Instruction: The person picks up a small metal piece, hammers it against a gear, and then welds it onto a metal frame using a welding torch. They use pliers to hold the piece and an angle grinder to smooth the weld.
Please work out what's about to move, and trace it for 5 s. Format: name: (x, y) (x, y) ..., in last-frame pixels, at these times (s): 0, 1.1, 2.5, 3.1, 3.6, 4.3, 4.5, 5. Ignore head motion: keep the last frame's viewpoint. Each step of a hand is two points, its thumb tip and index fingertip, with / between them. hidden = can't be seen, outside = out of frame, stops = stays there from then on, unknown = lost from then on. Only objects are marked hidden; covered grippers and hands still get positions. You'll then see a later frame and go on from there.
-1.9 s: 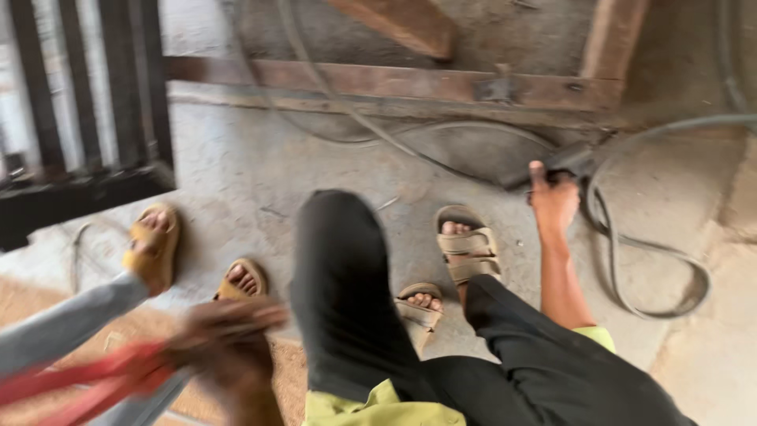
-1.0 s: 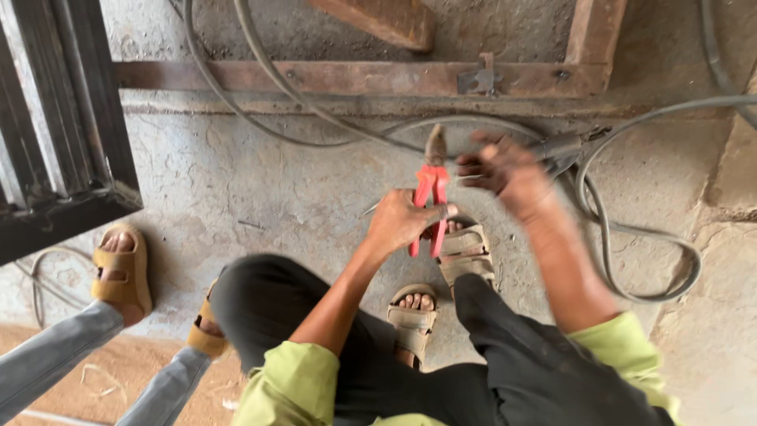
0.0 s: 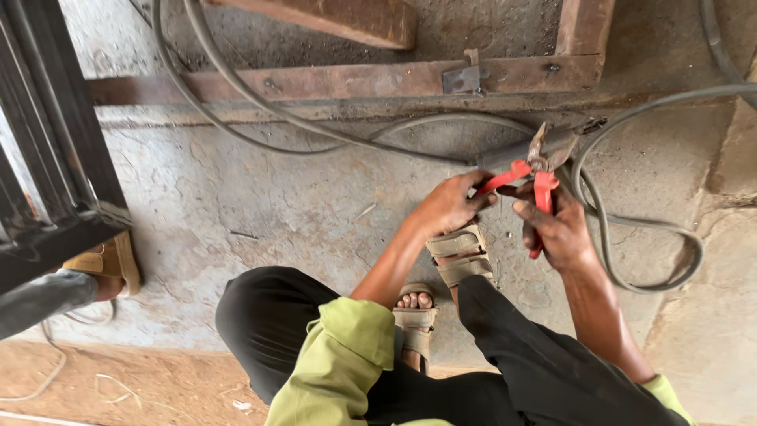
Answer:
red-handled pliers: (532, 175) (456, 144) (431, 124) (424, 115) (432, 130) (423, 126) stops
black welding electrode holder: (556, 144) (556, 144) (543, 141) (549, 138) (492, 215) (538, 84) (526, 76) (520, 82)
left hand: (499, 197)/(496, 177) (451, 87)/(448, 45) (428, 172)/(409, 145) (408, 168)/(407, 149) (422, 181)/(413, 170) (410, 166)/(405, 143) stops
right hand: (515, 201)/(522, 188) (452, 167)/(450, 141) (514, 147)/(519, 164) (515, 165)/(523, 146) (481, 246)/(499, 230) (535, 119)/(529, 117) (524, 110)/(528, 104) (519, 116)/(524, 115)

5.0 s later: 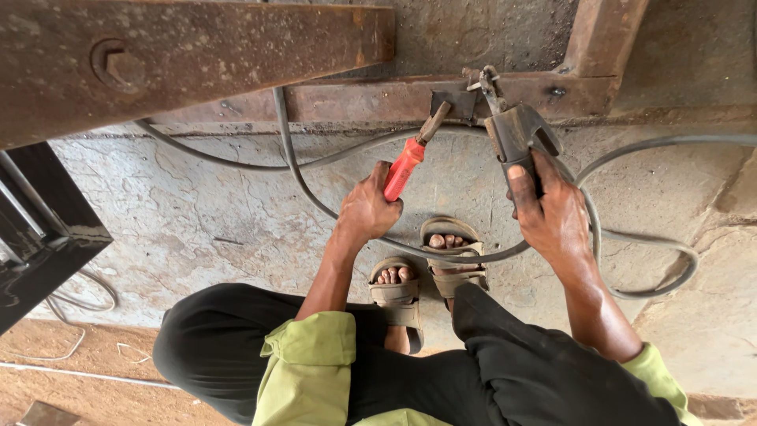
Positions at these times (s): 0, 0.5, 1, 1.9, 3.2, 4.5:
black welding electrode holder: (516, 138) (519, 134) (521, 140) (518, 134) (525, 143) (532, 139)
right hand: (513, 169)/(522, 154) (519, 172)/(540, 149) (517, 172)/(542, 146) (520, 162)/(523, 153) (525, 159)/(521, 152) (525, 159)/(521, 146)

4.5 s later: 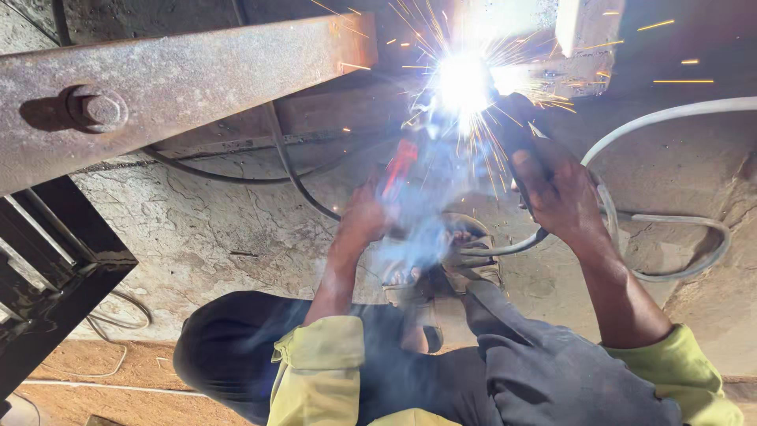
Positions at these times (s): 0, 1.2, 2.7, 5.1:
red-handled pliers: (405, 154) (427, 170) (465, 169) (500, 232)
black welding electrode holder: (520, 130) (598, 159) (652, 216) (674, 363)
small metal plate piece: hidden (445, 78) (478, 67) hidden
left hand: (397, 202)/(387, 173) (425, 232)/(448, 208) (479, 189)/(476, 182) unknown
right hand: (519, 151)/(516, 137) (572, 191)/(609, 183) (636, 223)/(687, 217) (633, 362)/(690, 314)

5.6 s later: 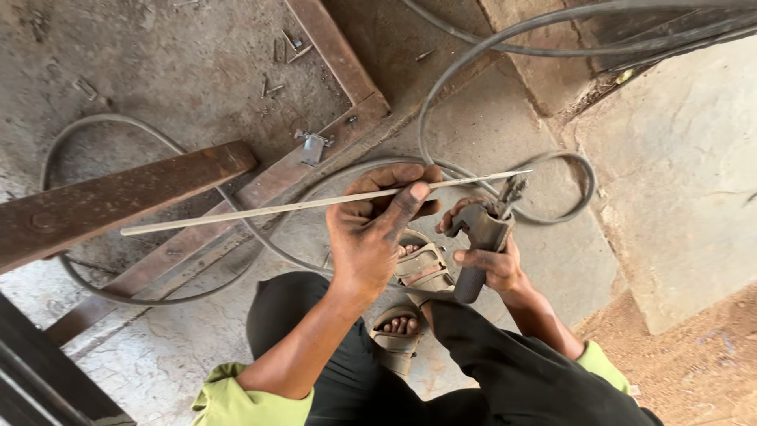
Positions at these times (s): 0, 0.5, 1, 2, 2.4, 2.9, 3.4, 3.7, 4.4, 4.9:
red-handled pliers: hidden hidden hidden (402, 207) (397, 216) (340, 189) (345, 186) (345, 172) (358, 165) (342, 186)
black welding electrode holder: (485, 237) (489, 234) (488, 233) (548, 231) (532, 220) (524, 216) (514, 216) (515, 213) (524, 217) (509, 215)
long welding rod: (328, 202) (321, 201) (323, 201) (482, 117) (464, 117) (457, 117) (444, 122) (444, 120) (439, 114) (411, 128)
left hand: (418, 186)/(419, 170) (433, 194)/(434, 184) (426, 191)/(425, 176) (407, 235)/(403, 238) (406, 237)/(409, 236) (376, 219)/(344, 202) (374, 203)/(355, 190) (374, 184)/(384, 187) (374, 161)/(383, 161) (357, 200)/(364, 184)
right hand: (461, 256)/(458, 205) (465, 250)/(466, 209) (465, 253)/(462, 208) (525, 234)/(547, 191) (508, 228)/(526, 183) (501, 221)/(518, 178) (491, 221)/(507, 176) (491, 221)/(508, 177) (500, 225)/(517, 181) (488, 212)/(506, 173)

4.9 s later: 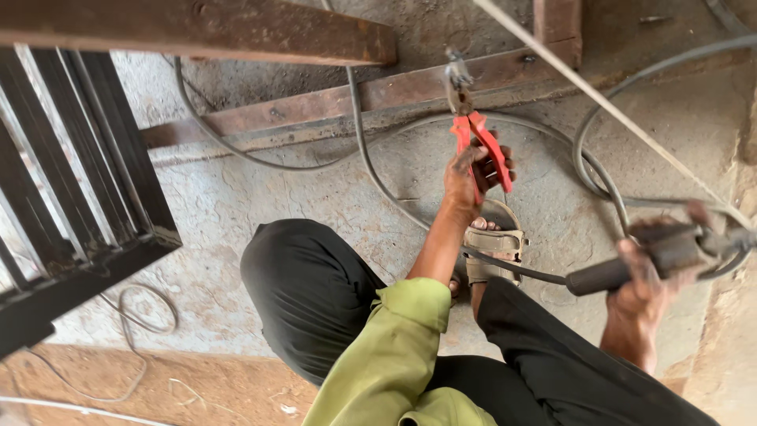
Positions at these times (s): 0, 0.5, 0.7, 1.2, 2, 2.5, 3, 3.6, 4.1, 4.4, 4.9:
black welding electrode holder: (660, 256) (697, 313) (665, 308) (660, 304) (682, 309) (675, 309) (678, 306) (680, 306) (679, 312) (667, 308) (666, 317)
long welding rod: (603, 104) (592, 145) (572, 168) (560, 164) (582, 161) (579, 171) (583, 166) (587, 170) (581, 174) (566, 162) (569, 181)
left hand: (480, 152)/(493, 139) (483, 154)/(502, 149) stops
right hand: (635, 240)/(687, 209) (623, 298)/(714, 269) (602, 289)/(696, 252) (597, 295)/(683, 259) (626, 302)/(706, 263) (610, 293)/(702, 253) (615, 295)/(704, 258) (616, 296)/(707, 258) (612, 293)/(710, 251) (610, 291)/(689, 250) (643, 312)/(607, 312)

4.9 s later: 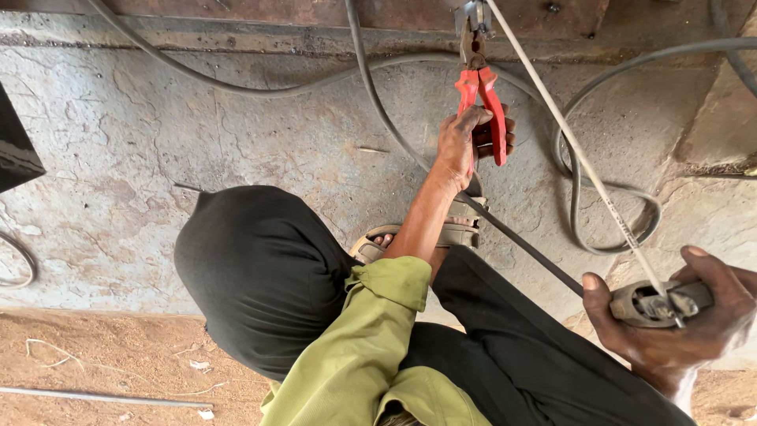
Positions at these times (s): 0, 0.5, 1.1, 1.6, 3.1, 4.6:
black welding electrode holder: (656, 304) (654, 297) (675, 307) (660, 297) (666, 301) (656, 300)
long welding rod: (582, 160) (579, 156) (613, 156) (597, 157) (603, 152) (598, 164)
right hand: (632, 297)/(599, 295) (586, 274)/(676, 243) (608, 285)/(706, 259) (602, 283)/(699, 258) (592, 289)/(644, 274) (594, 285)/(684, 263)

